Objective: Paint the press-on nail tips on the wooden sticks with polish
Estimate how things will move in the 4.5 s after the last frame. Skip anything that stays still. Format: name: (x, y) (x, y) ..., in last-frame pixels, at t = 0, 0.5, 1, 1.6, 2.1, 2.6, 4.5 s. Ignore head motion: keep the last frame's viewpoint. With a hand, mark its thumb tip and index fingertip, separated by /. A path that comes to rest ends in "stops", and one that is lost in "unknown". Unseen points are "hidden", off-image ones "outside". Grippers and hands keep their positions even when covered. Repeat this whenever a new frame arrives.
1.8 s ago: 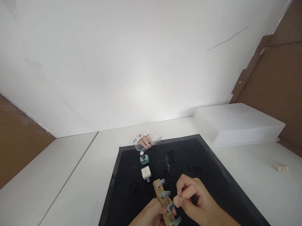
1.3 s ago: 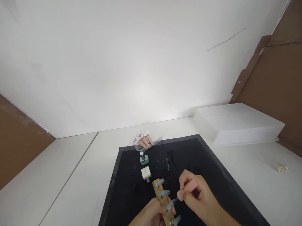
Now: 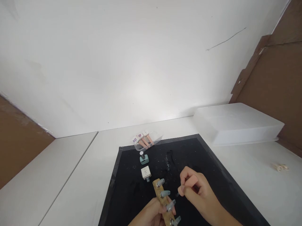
pink nail polish brush cap: (188, 185) (185, 193) (184, 194) (187, 188) (184, 189) (187, 185) (185, 193)
left hand: (167, 206)/(171, 209) (172, 208)/(176, 206) (172, 208)/(175, 208) (171, 207)/(171, 203) (171, 211)/(173, 206) (170, 211)/(172, 208) (167, 192)/(174, 190)
right hand: (180, 187)/(193, 195) (178, 200)/(187, 206) (178, 198)/(187, 208) (180, 190)/(189, 196) (181, 191)/(183, 192) (181, 185)/(187, 189) (180, 195)/(181, 203)

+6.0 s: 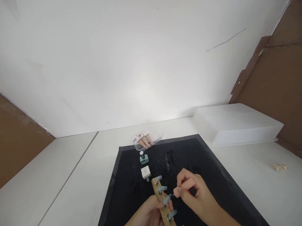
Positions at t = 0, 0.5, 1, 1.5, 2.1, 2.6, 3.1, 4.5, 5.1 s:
right hand: (177, 187)/(186, 198) (179, 186)/(187, 197) (179, 186)/(186, 198) (179, 188)/(188, 198) (179, 189)/(190, 199) (178, 185)/(190, 199) (173, 192)/(178, 200) (179, 186)/(184, 190) (171, 189)/(182, 196)

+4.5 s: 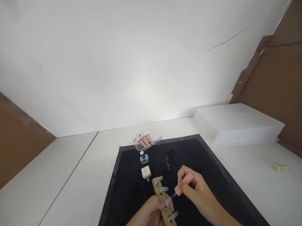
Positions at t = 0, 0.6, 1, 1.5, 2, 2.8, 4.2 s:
pink nail polish brush cap: (184, 184) (181, 188) (182, 184) (186, 187) (184, 193) (184, 195) (185, 196)
left hand: (166, 201)/(171, 206) (168, 200)/(170, 208) (168, 195)/(174, 205) (165, 196)/(171, 199) (165, 198)/(170, 202) stops
right hand: (179, 185)/(183, 189) (171, 188)/(182, 194) (176, 184)/(180, 186) (177, 188)/(186, 193) (175, 197)/(188, 203) (174, 198)/(181, 206) (178, 202)/(188, 207)

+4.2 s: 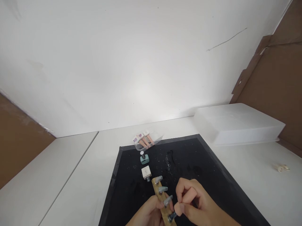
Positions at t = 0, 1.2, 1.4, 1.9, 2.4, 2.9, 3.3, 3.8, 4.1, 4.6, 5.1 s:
left hand: (164, 202)/(172, 206) (165, 203)/(167, 206) (165, 201)/(170, 203) (166, 200)/(168, 207) (167, 194)/(173, 192) (165, 203)/(171, 208) (165, 205)/(172, 209) (165, 203)/(168, 205) (165, 203)/(167, 207) (166, 203)/(169, 211) (166, 201)/(170, 205)
right hand: (178, 207)/(189, 213) (177, 201)/(184, 205) (176, 205)/(181, 211) (182, 210)/(186, 211) (184, 209)/(192, 209) (190, 208)/(191, 206) (185, 204)/(189, 205) (178, 206)/(192, 211) (178, 208)/(186, 210) (187, 207)/(191, 208) (177, 207)/(184, 209)

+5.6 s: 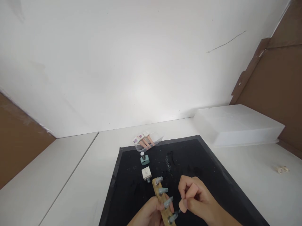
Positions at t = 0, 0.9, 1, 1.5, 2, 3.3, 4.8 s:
left hand: (166, 202)/(171, 209) (166, 201)/(167, 206) (165, 201)/(167, 206) (164, 202)/(169, 203) (166, 203)/(172, 208) stops
right hand: (185, 205)/(192, 206) (177, 203)/(188, 211) (176, 202)/(185, 211) (178, 204)/(188, 211) (188, 206)/(189, 204) (185, 200)/(188, 199) (185, 200)/(187, 200)

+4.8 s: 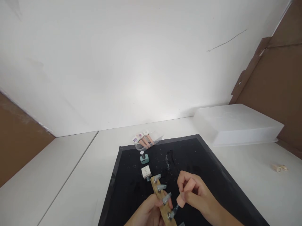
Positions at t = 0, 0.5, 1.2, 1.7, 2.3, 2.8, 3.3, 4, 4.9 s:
pink nail polish brush cap: (186, 192) (186, 192) (187, 191) (185, 194) (183, 197) (184, 197) (185, 199) (185, 195) (190, 192)
left hand: (164, 199)/(169, 206) (164, 201)/(168, 207) (163, 201)/(168, 206) (164, 201)/(165, 205) (164, 200)/(169, 200) (164, 201)/(168, 201) (164, 197)/(170, 202) (163, 200)/(169, 202) (162, 200)/(168, 205)
right hand: (184, 197)/(186, 196) (184, 198)/(186, 197) (184, 195)/(187, 197) (177, 196)/(183, 196) (173, 199)/(180, 200) (175, 200)/(181, 200) (181, 205)/(180, 207) (181, 203)/(182, 202) (178, 177)/(189, 200)

